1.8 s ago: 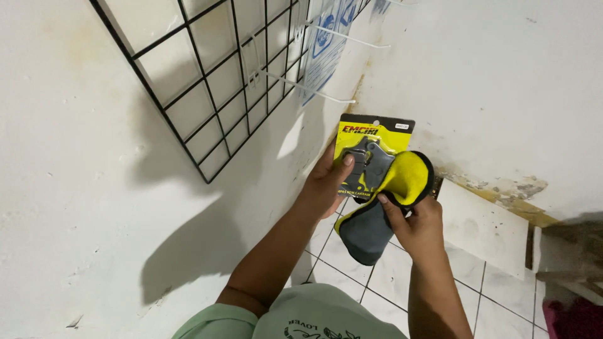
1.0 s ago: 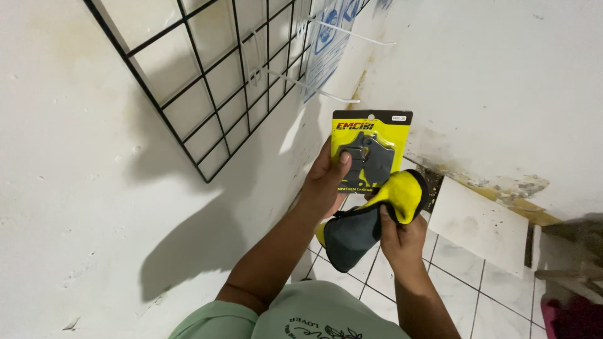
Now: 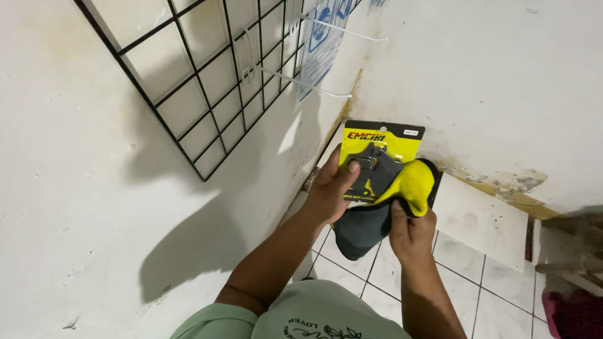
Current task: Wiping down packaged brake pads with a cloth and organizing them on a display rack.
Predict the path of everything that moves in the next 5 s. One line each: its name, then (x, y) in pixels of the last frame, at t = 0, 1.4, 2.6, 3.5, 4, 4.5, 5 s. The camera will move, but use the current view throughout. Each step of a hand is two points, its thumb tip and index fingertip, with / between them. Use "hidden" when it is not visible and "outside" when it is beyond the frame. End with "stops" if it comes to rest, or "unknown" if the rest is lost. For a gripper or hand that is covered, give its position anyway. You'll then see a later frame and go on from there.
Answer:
yellow and black brake pad package: (378, 163) (386, 184) (384, 193) (388, 197) (382, 192) stops
yellow and gray cloth: (386, 207) (392, 216) (389, 217) (393, 213) (393, 210) (390, 222) (387, 214)
left hand: (353, 169)/(354, 142) (365, 191)/(367, 164) (359, 199)/(369, 181) (360, 203)/(371, 188) (365, 204)/(369, 179) stops
right hand: (402, 206)/(393, 206) (398, 194)/(404, 195) (393, 205)/(403, 205) (399, 214)/(404, 203) (394, 206)/(403, 195) (396, 200)/(411, 195) (393, 203)/(399, 200)

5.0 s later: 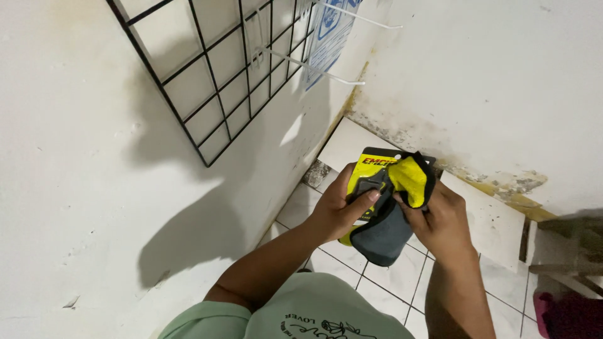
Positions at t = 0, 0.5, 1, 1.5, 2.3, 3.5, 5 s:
yellow and black brake pad package: (387, 186) (391, 194) (384, 189) (381, 184) (373, 174) (379, 179) (372, 171)
yellow and gray cloth: (394, 208) (392, 209) (391, 200) (380, 207) (385, 195) (372, 205) (389, 193)
left hand: (372, 197)/(375, 175) (379, 204)/(383, 177) (376, 203)/(380, 173) (369, 202)/(376, 170) (364, 184)/(362, 148) (365, 191)/(369, 156) (361, 187)/(362, 153)
right hand: (400, 197)/(406, 194) (397, 204)/(399, 185) (389, 197)/(394, 157) (377, 198)/(373, 171) (396, 173)/(405, 138) (369, 194)/(369, 167) (404, 171)/(419, 133)

